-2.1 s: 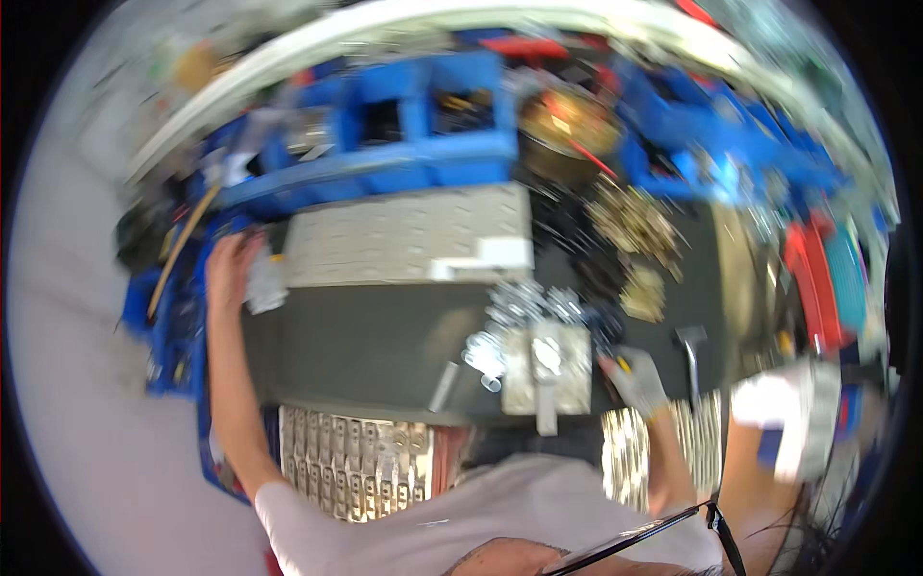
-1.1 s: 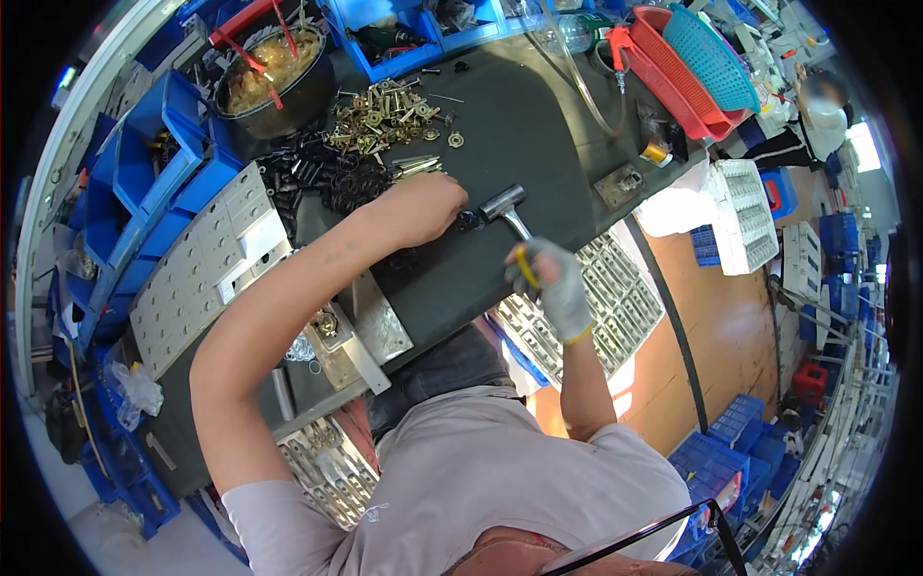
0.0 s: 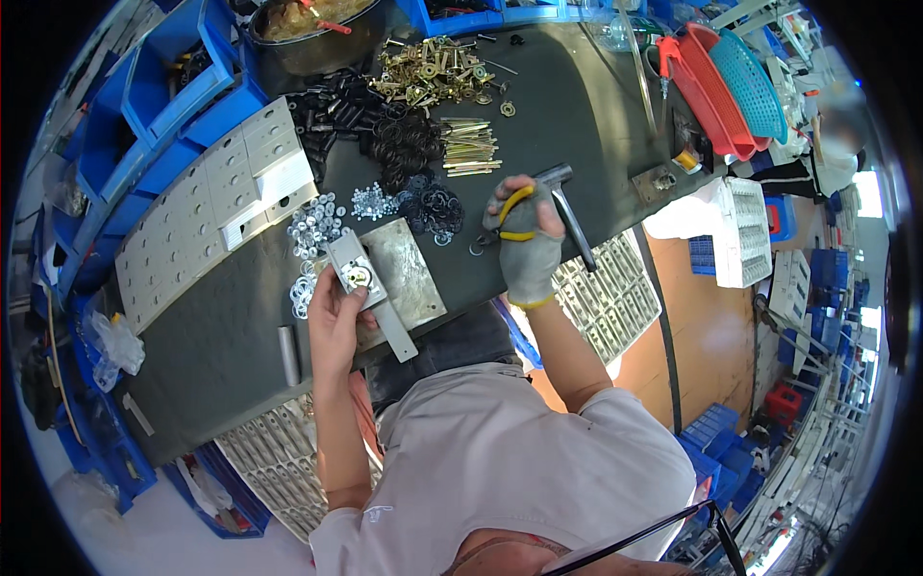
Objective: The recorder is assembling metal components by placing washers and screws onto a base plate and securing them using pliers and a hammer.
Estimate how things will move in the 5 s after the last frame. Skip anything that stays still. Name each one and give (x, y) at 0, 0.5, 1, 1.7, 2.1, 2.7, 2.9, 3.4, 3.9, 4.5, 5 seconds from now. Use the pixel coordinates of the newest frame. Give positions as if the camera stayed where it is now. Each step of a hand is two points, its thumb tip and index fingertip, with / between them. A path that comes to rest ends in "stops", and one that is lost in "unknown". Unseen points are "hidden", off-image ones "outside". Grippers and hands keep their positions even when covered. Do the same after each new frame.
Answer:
yellow-handled pliers: (508, 220) (507, 221) (502, 229) (375, 269) (353, 257) (341, 283) (350, 257) (374, 258) (365, 261) (319, 256) (434, 333)
metal handle lock with brass cam: (369, 292) (369, 293) (372, 293) (380, 301) (378, 301) (384, 306) (380, 300) (379, 299) (376, 303) (384, 304) (377, 300)
left hand: (360, 288)/(351, 263) (360, 288)/(348, 262) (364, 290)/(354, 262) (380, 295)/(366, 263) (378, 291)/(370, 263) (379, 291)/(372, 266) (382, 293)/(375, 266) (379, 292)/(374, 265) (374, 291)/(368, 264) (380, 291)/(375, 266) (396, 302)/(366, 258)
right hand: (548, 200)/(516, 186) (547, 200)/(494, 184) (535, 220)/(484, 204) (423, 270)/(374, 250) (384, 267)/(351, 253) (375, 288)/(317, 256) (400, 218)/(323, 230) (387, 209)/(373, 267) (386, 211)/(360, 275) (323, 220)/(337, 274) (445, 313)/(400, 335)

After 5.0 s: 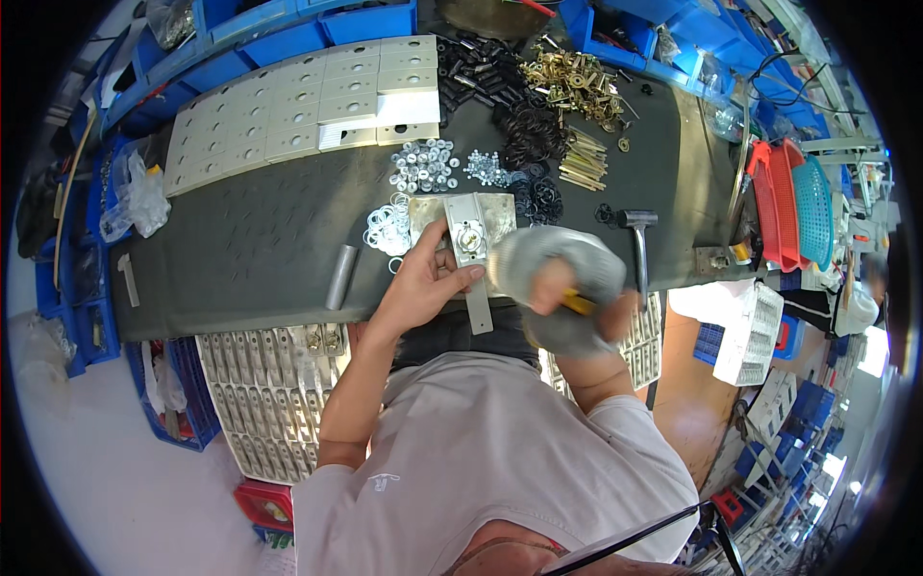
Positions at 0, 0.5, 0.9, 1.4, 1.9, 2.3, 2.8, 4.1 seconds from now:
yellow-handled pliers: (573, 300) (498, 245) (528, 206) (521, 200) (501, 207) (503, 220) (498, 210) (518, 256)
metal handle lock with brass cam: (470, 256) (473, 259) (467, 258) (468, 260) (470, 266) (470, 259) (473, 260) (442, 212)
left hand: (477, 267)/(459, 215) (478, 271)/(461, 217) (473, 268)/(459, 220) (472, 273)/(460, 221) (472, 275)/(463, 223) (475, 274)/(463, 223) (485, 274)/(471, 222) (436, 210)/(464, 211)
right hand: (603, 284)/(525, 292) (536, 214)/(486, 248) (585, 189)/(500, 156) (571, 190)/(489, 142) (520, 216)/(466, 224) (558, 231)/(476, 200) (528, 205)/(475, 212) (480, 259)/(487, 240)

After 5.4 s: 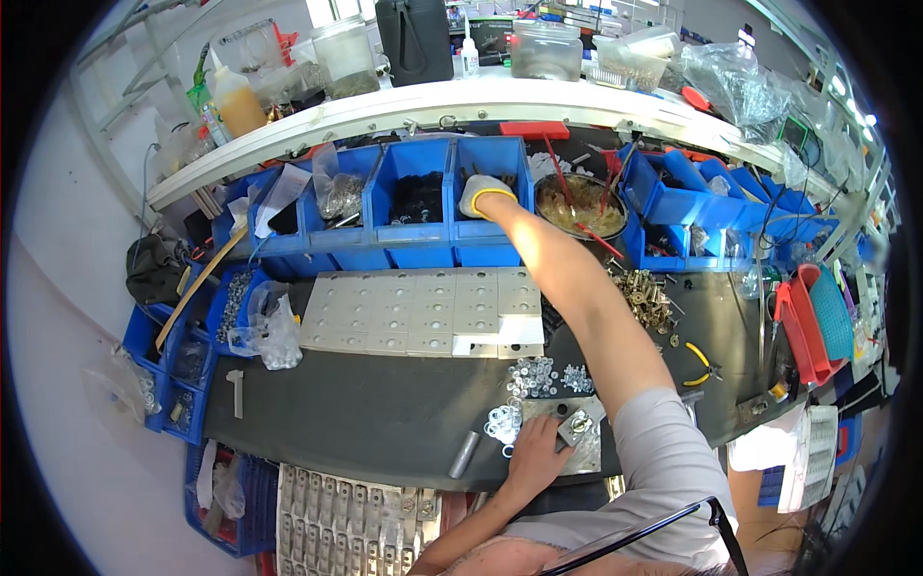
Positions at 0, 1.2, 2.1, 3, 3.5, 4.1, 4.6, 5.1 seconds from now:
metal handle lock with brass cam: (575, 428) (558, 425) (552, 413) (521, 425) (520, 441) (489, 436) (369, 506) (386, 500)
brown-handled metal tool: hidden (690, 427) (563, 342) stops
left hand: (573, 442)/(558, 423) (557, 448)/(543, 442) (570, 424)/(553, 406) (516, 428)/(545, 415) (530, 459)/(531, 418) (439, 432)/(471, 422) (367, 513)/(361, 499) (396, 507)/(375, 501)
right hand: (464, 203)/(469, 199) (659, 475)/(644, 478) (580, 347)/(590, 355) (562, 448)/(559, 434) (568, 455)/(555, 470) (537, 498)/(544, 469) (540, 464)/(539, 460) (540, 446)/(541, 450)

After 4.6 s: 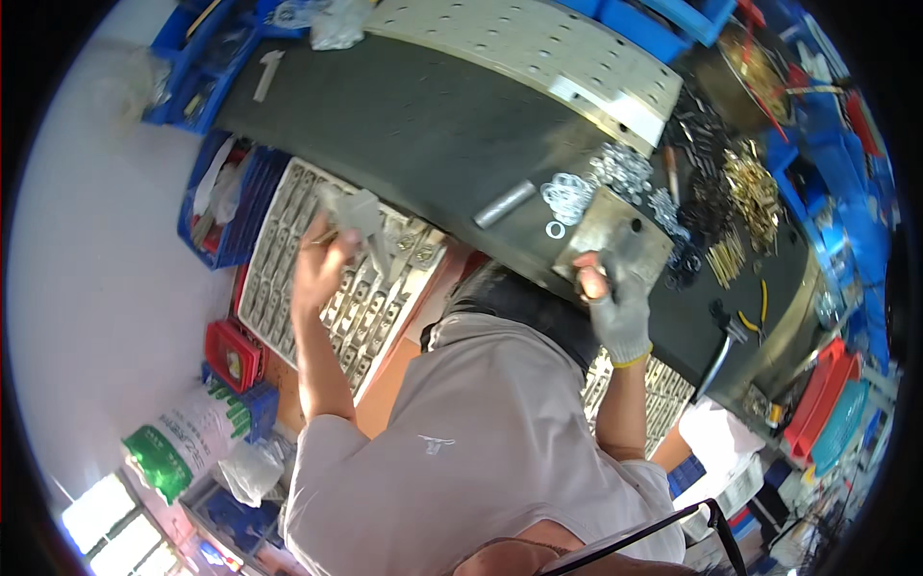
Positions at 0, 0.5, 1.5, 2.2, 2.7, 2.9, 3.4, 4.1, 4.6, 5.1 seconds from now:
metal handle lock with brass cam: (361, 225) (385, 229) (388, 233) hidden hidden hidden hidden hidden hidden hidden
metal handle lock body: hidden hidden hidden (347, 217) (601, 270) stops
black metal spindle: hidden hidden hidden (702, 164) (696, 192) (629, 246) (622, 246) (613, 245) stops
left hand: (354, 231)/(356, 213) (391, 241)/(373, 226) (363, 239)/(362, 222) (350, 223)/(324, 183) (601, 270)/(623, 227) (602, 273)/(631, 226) (608, 256)/(629, 234) (608, 264)/(626, 230) stops
right hand: (584, 270)/(582, 264) (592, 250)/(586, 255) (585, 256)/(584, 256) (702, 169)/(704, 175) (683, 188)/(690, 186) (631, 256)/(639, 244) (683, 254)/(690, 251) (694, 243)/(697, 241) (690, 244)/(693, 241) (707, 244)/(711, 243)

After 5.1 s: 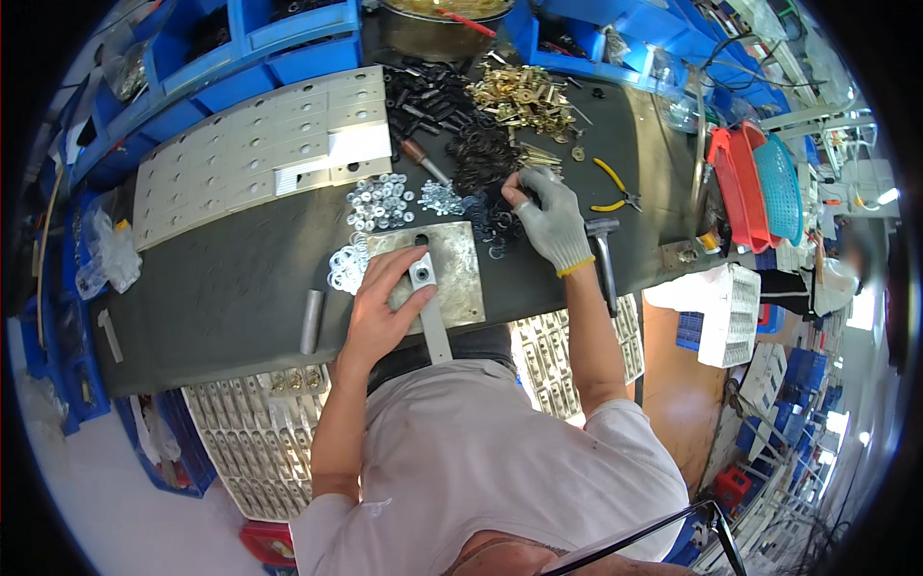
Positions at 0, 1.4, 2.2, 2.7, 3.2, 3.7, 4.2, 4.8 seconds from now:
yellow-handled pliers: (616, 192) (654, 202) (416, 206) (482, 273) (458, 280) (455, 277) (425, 188) (433, 182)
silver washer: hidden hidden hidden (459, 267) (427, 272) stops
left hand: (432, 292)/(422, 250) (428, 283)/(416, 265) (432, 283)/(415, 268) (425, 287)/(418, 264) (427, 300)/(416, 253) (426, 300)/(413, 253) (402, 218)/(402, 207) (408, 200)/(409, 192)
right hand: (512, 189)/(517, 183) (691, 204)/(673, 190) (416, 212)/(423, 201) (471, 273)/(471, 258) (436, 284)/(439, 262) (430, 283)/(437, 262) (433, 187)/(439, 181) (437, 188)/(435, 175)

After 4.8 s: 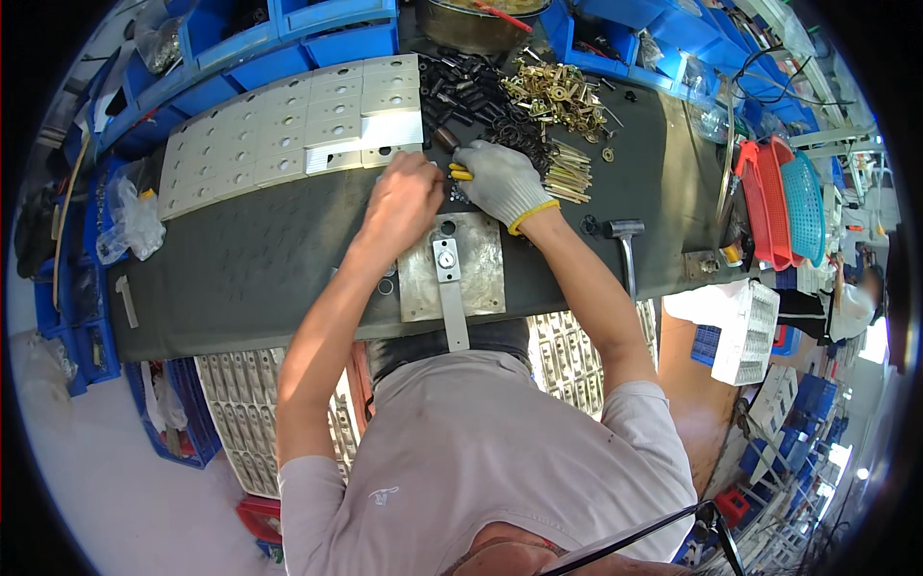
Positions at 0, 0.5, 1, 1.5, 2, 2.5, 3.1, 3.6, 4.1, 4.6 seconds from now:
yellow-handled pliers: (461, 173) (440, 177) (482, 279) (475, 273) (478, 273) (557, 232) (574, 149) (588, 174) (596, 223) (617, 263)
dark spring ring: hidden hidden hidden hidden hidden hidden (544, 161) (557, 184) (560, 262) (569, 256)
left hand: (436, 188)/(437, 180) (395, 247)/(394, 242) (442, 241)/(438, 236) (446, 245)/(441, 241) (438, 247)/(438, 243) (325, 154)/(318, 120) (325, 152)/(327, 123) (324, 149)/(330, 120) (325, 148)/(332, 119) (325, 142)/(324, 117)
right hand: (465, 178)/(463, 165) (443, 175)/(445, 170) (462, 281)/(468, 271) (450, 276)/(471, 263) (456, 274)/(470, 258) (573, 224)/(541, 228) (614, 136)/(581, 115) (632, 158)/(599, 159) (625, 184)/(605, 192) (646, 261)/(633, 246)

